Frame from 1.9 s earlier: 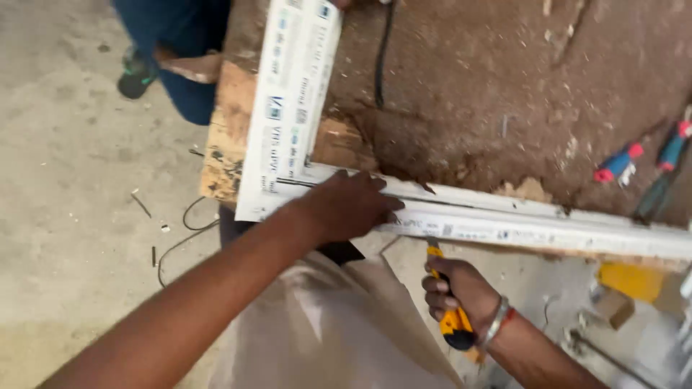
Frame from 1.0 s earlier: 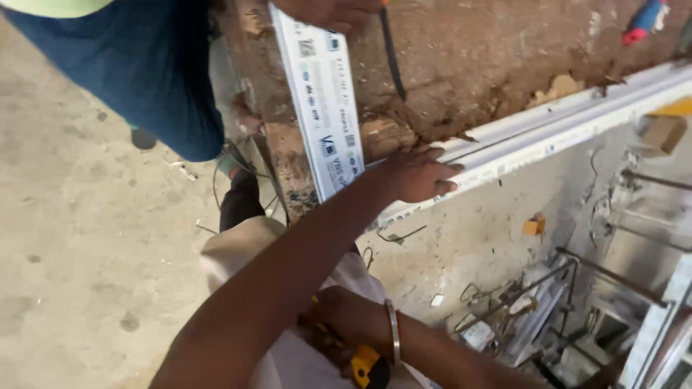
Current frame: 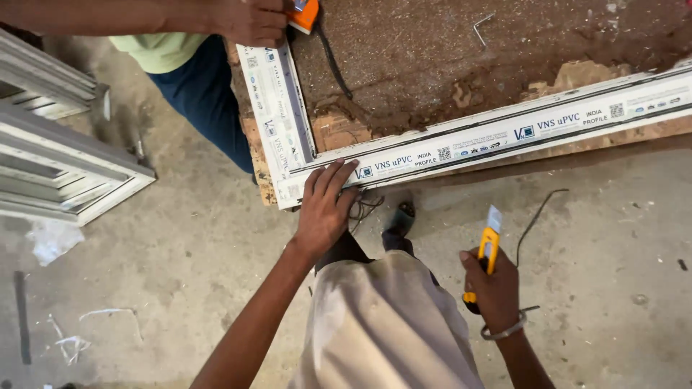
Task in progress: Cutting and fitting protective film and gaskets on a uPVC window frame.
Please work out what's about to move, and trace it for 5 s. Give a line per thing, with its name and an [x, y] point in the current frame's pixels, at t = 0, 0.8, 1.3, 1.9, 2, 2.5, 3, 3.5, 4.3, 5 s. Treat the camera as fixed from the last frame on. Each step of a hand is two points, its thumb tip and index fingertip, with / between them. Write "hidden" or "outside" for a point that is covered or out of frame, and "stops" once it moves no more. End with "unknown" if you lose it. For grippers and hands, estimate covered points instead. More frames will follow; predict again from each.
yellow and black utility knife: [484, 259] [469, 249] [448, 183] [496, 165] [479, 170] [548, 155] [551, 163] [551, 160] [549, 159] [481, 175]
left hand: [351, 203]/[352, 193] [377, 184]/[386, 190] [418, 228]/[423, 235] [440, 239]/[448, 238] [443, 234]/[447, 231] [442, 225]/[439, 215] [427, 228]/[425, 218] [428, 230]/[426, 219] [429, 231]/[427, 220] [421, 230]/[409, 214]
right hand: [463, 257]/[468, 262] [464, 258]/[469, 233] [483, 209]/[444, 175] [532, 171]/[492, 156] [520, 176]/[478, 160] [594, 162]/[535, 147] [594, 166]/[537, 154] [583, 167]/[543, 155] [585, 168]/[540, 155] [523, 183]/[480, 166]

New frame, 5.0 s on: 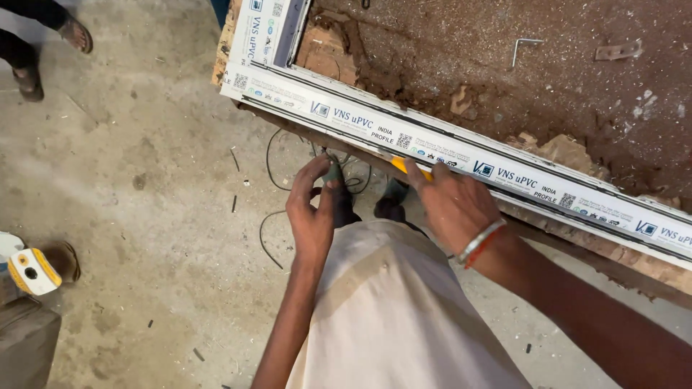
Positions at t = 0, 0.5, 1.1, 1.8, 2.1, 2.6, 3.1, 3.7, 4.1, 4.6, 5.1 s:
yellow and black utility knife: [411, 170] [389, 162] [570, 241] outside outside [675, 290] outside outside outside outside outside
left hand: [327, 185]/[325, 163] [331, 178]/[333, 151] [398, 204]/[406, 176] [435, 222]/[453, 192] [444, 237]/[458, 207] [624, 294]/[653, 276] [647, 281]/[680, 265] [637, 272]/[675, 251] [623, 273]/[664, 251] [607, 267]/[631, 255] [582, 258]/[596, 254]
right hand: [439, 199]/[416, 161] [417, 185]/[393, 152] [593, 281]/[574, 237] outside [686, 314]/outside [676, 316]/outside outside outside/[676, 280] outside outside outside

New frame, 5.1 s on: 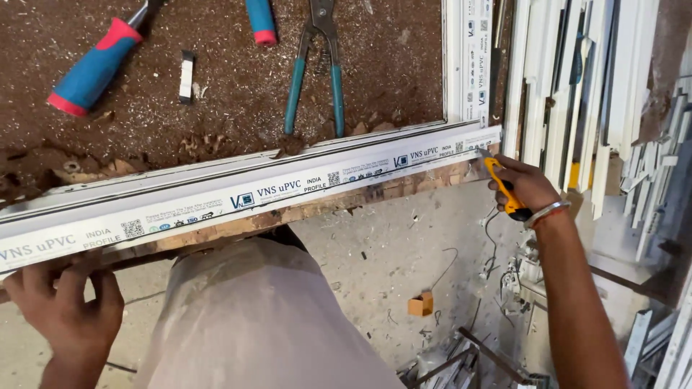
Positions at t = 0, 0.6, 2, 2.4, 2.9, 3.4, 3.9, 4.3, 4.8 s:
yellow and black utility knife: [503, 186] [501, 185] [491, 184] [472, 190] [411, 213] [377, 220] [320, 236] [291, 247] [276, 252]
left hand: [94, 275]/[94, 266] [96, 277]/[100, 274] [103, 265]/[99, 261] [102, 265]/[100, 260] [103, 264]/[100, 254] outside/[2, 285] outside outside outside
right hand: [499, 172]/[493, 159] [496, 169]/[491, 156] [467, 162]/[470, 166] [451, 171]/[449, 165] [390, 194]/[389, 185] [357, 200]/[355, 191] [302, 213]/[304, 207] [274, 217]/[271, 210] [257, 220]/[254, 215]

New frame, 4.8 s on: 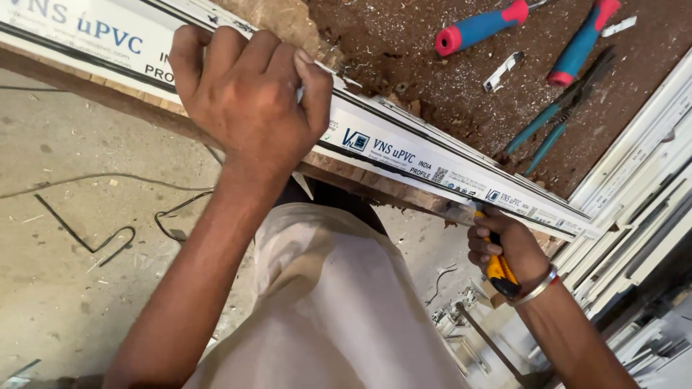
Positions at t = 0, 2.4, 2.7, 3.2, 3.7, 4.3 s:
yellow and black utility knife: [492, 253] [320, 235] [240, 229] outside [261, 253] [79, 174]
left hand: [284, 61]/[286, 68] outside outside outside outside [36, 58]/[56, 82]
right hand: [482, 218]/[484, 214] [311, 168]/[299, 188] [230, 149]/[221, 176] outside [261, 291]/[245, 239] [175, 207]/[65, 152]

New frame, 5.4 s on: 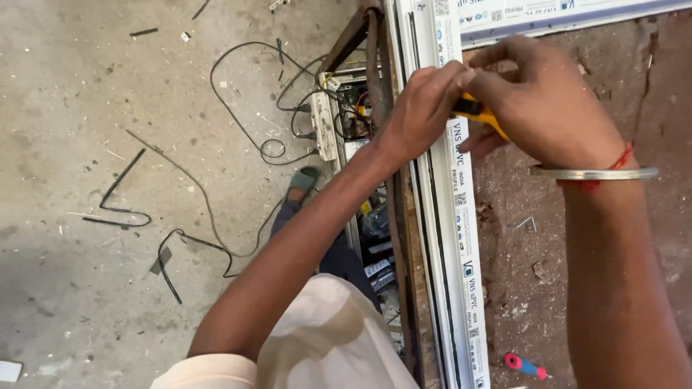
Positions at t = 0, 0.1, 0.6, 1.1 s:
yellow and black utility knife: [482, 113] [482, 91] [483, 145] [457, 218]
left hand: [464, 78]/[461, 89] [456, 64]/[458, 75] [416, 57]/[401, 32] [409, 23]/[389, 19]
right hand: [472, 84]/[467, 80] [465, 76]/[466, 60] [498, 128]/[489, 137] [458, 218]/[452, 226]

